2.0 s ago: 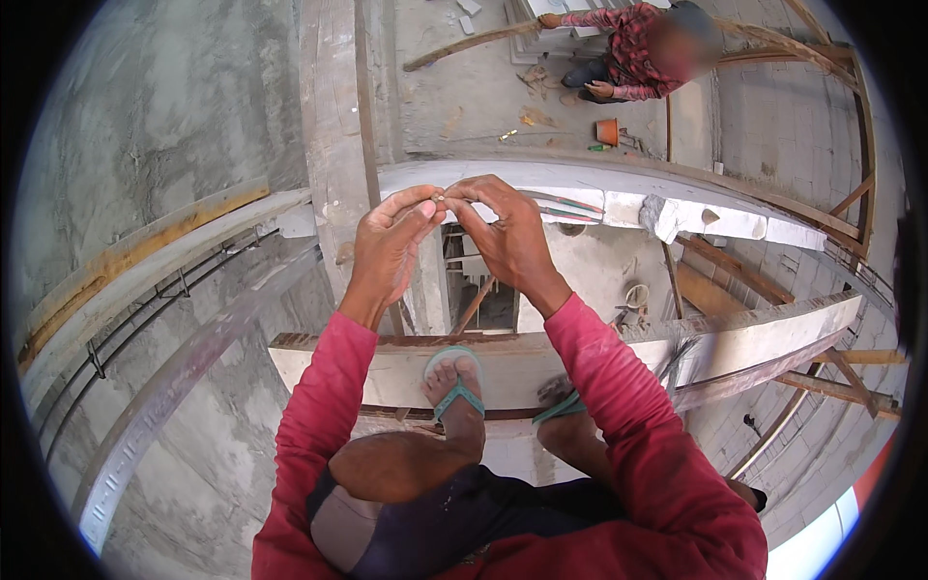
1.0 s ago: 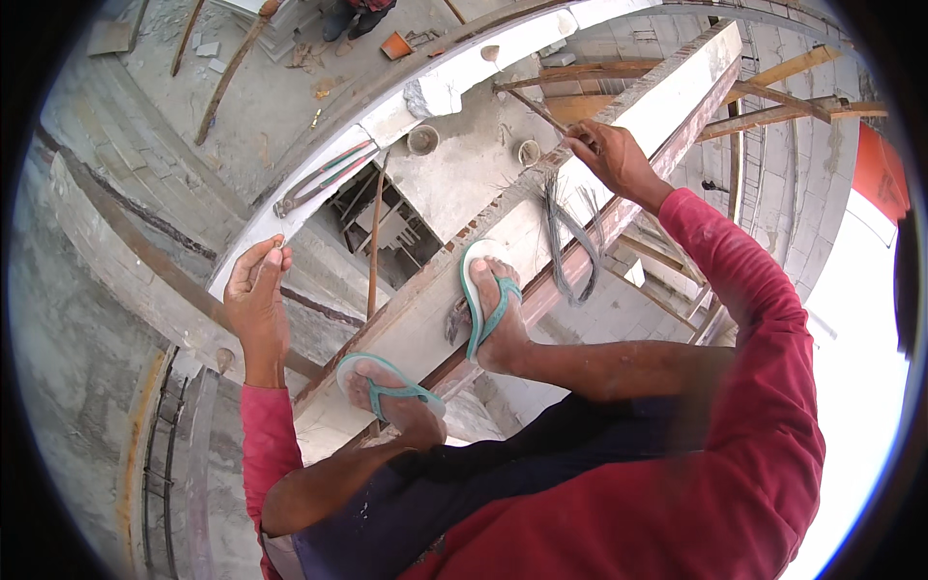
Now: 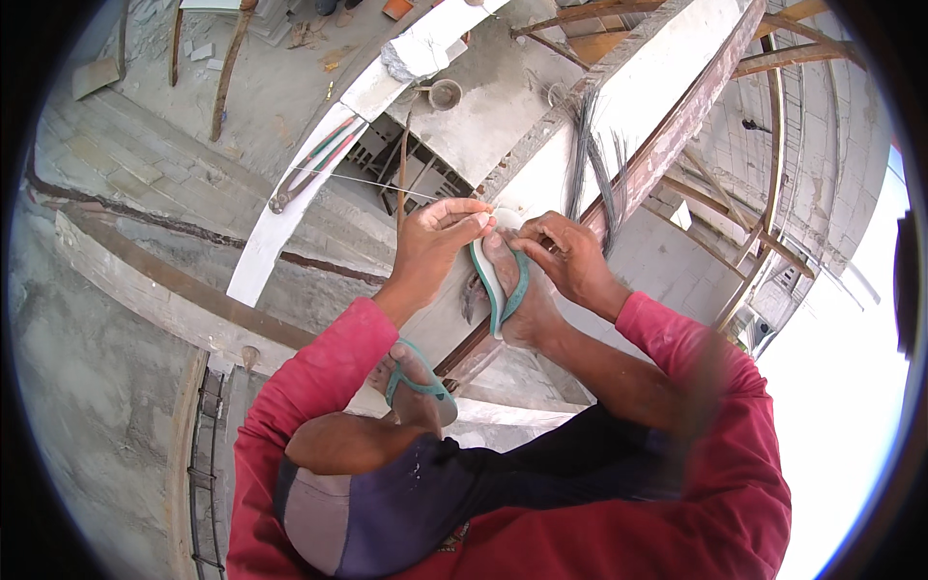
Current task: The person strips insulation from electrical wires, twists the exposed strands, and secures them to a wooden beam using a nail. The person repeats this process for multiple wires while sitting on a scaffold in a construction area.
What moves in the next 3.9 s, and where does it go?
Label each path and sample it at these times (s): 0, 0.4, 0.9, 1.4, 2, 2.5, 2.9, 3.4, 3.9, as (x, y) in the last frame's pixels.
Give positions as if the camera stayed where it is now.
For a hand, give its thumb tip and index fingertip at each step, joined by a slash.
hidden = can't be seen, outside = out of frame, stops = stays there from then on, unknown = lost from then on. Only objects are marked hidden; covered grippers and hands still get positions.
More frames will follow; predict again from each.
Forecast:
long thin wire: (389, 187) (406, 189) stops
left hand: (482, 217)/(482, 208) (494, 222)/(494, 214) (495, 224)/(495, 215) (496, 230)/(499, 218) (497, 232)/(496, 220) (499, 236)/(496, 217) (500, 238)/(496, 217) (497, 227)/(498, 222) (496, 225)/(498, 222)

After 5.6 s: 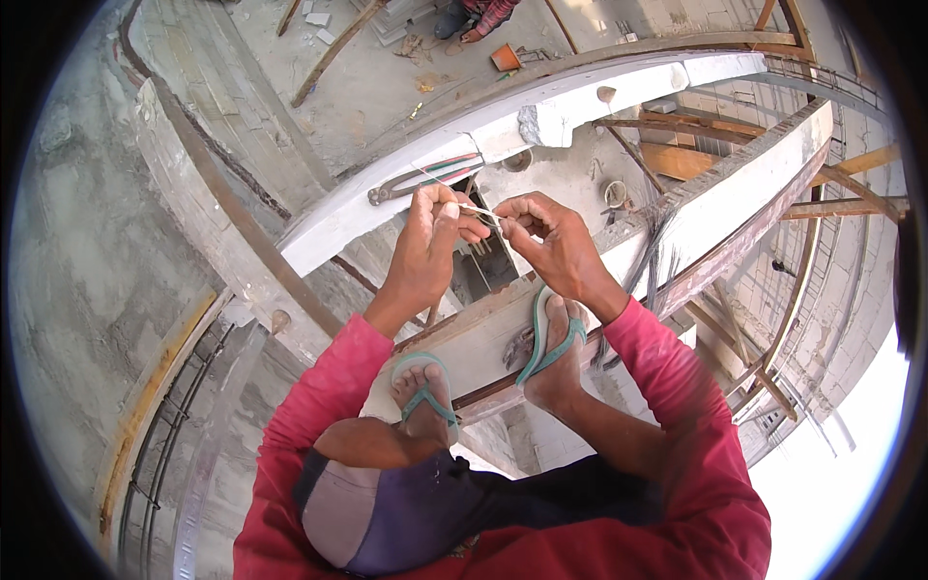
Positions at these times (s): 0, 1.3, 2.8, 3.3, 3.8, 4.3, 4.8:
long thin wire: (452, 206) (358, 296) hidden hidden hidden hidden hidden
short white string: (481, 213) (345, 246) (310, 266) (311, 262) (311, 265) (340, 238) (304, 259)
left hand: (454, 204)/(462, 203) (330, 280)/(349, 274) (311, 283)/(305, 276) (313, 281)/(298, 275) (312, 277)/(303, 273) (294, 280)/(294, 267) (290, 268)/(304, 255)
right hand: (507, 227)/(501, 215) (365, 218)/(357, 209) (318, 269)/(322, 260) (318, 261)/(324, 258) (323, 264)/(323, 255) (323, 244)/(318, 237) (318, 265)/(295, 253)

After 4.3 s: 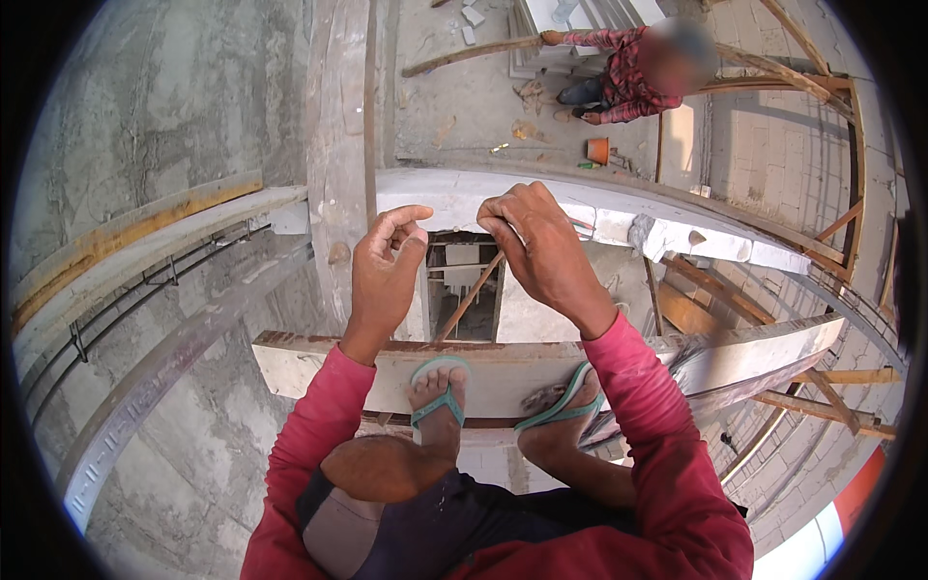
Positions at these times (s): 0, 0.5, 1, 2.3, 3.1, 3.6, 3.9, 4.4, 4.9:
short white string: (510, 232) (461, 225) (458, 229) (465, 228) (463, 225) (461, 223) (457, 225) (461, 224) (458, 232)
left hand: (431, 236)/(435, 224) (439, 223)/(453, 221) (442, 226)/(446, 219) (455, 240)/(460, 231) (457, 236)/(448, 226) (455, 235)/(448, 228) (452, 234)/(443, 225) (455, 239)/(449, 226) (449, 244)/(445, 233)
right hand: (491, 226)/(490, 217) (472, 239)/(469, 216) (469, 241)/(464, 223) (472, 233)/(473, 223) (475, 228)/(475, 222) (471, 231)/(471, 223) stops

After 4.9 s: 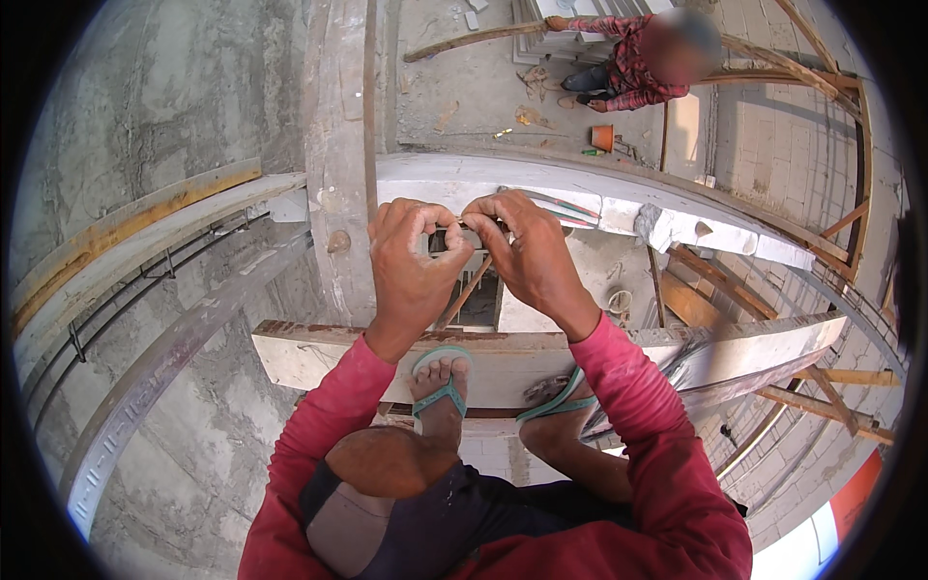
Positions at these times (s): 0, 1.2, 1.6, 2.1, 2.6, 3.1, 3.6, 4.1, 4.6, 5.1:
left hand: (451, 233)/(447, 222) (446, 225)/(446, 218) (467, 225)/(469, 226) (470, 225)/(475, 222) (447, 225)/(458, 225) (453, 228)/(458, 232) (450, 224)/(453, 228) (456, 225)/(464, 235) (463, 223)/(468, 217) (466, 226)/(465, 214)
right hand: (475, 224)/(475, 214) (493, 213)/(490, 201) (488, 217)/(483, 202) (488, 221)/(479, 205) (477, 227)/(474, 207) (481, 230)/(480, 211) (481, 238)/(473, 218) (488, 247)/(476, 228) (480, 219)/(480, 214) (479, 219)/(482, 215)

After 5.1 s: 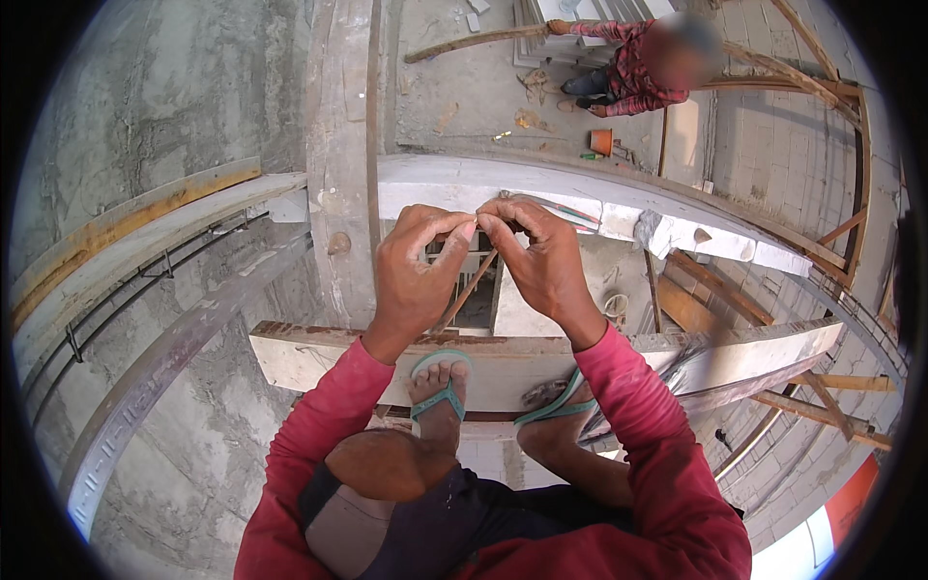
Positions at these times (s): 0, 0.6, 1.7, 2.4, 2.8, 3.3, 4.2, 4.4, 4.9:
short white string: (477, 217) (474, 214) (462, 221) (461, 223) (428, 214) (473, 220) (484, 234) (484, 235) (450, 253)
left hand: (469, 231)/(469, 219) (468, 232)/(464, 216) (454, 227)/(447, 213) (449, 234)/(445, 224) (423, 221)/(422, 212) (445, 219)/(460, 198) (465, 230)/(467, 211) (467, 235)/(465, 218) (439, 249)/(435, 228)
right hand: (483, 224)/(485, 220) (483, 221)/(481, 216) (476, 227)/(486, 200) (477, 233)/(488, 202) (476, 229)/(483, 191) (492, 228)/(492, 214) (505, 235)/(505, 226) (500, 238)/(500, 225) (451, 266)/(446, 246)

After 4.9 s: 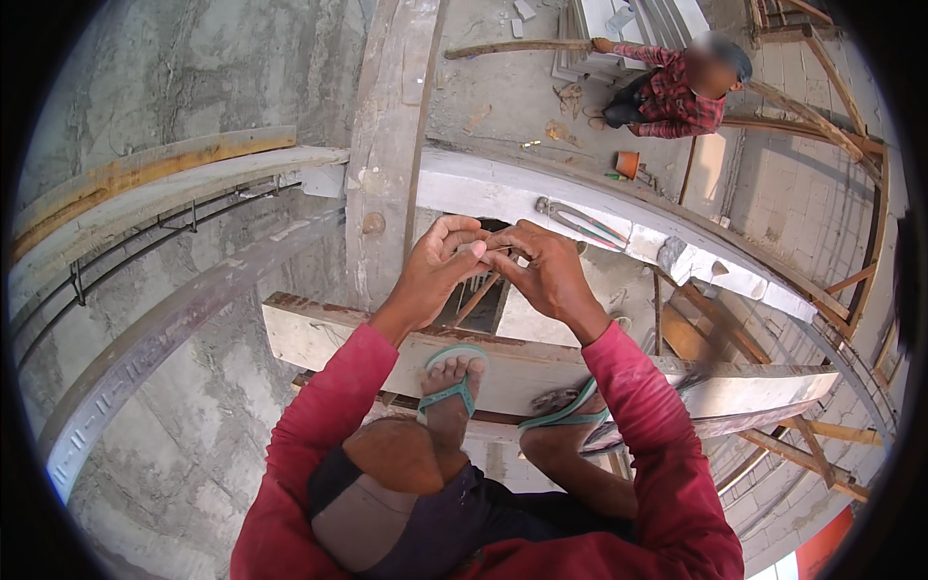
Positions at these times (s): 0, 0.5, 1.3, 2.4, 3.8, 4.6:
cone-shaped plumb bob: (373, 223) (373, 223) (457, 243) (468, 251) (471, 256) (478, 257)
short white string: (490, 249) (509, 228) (486, 249) (498, 257) stops
left hand: (481, 243)/(477, 223) (386, 225)/(372, 212) (437, 248)/(446, 222) (470, 266)/(467, 235) (474, 267)/(474, 238) (480, 272)/(479, 244)
right hand: (489, 262)/(487, 242) (493, 247)/(491, 233) (475, 260)/(469, 238) (488, 265)/(494, 254) (494, 266)/(501, 267) (495, 275)/(499, 270)

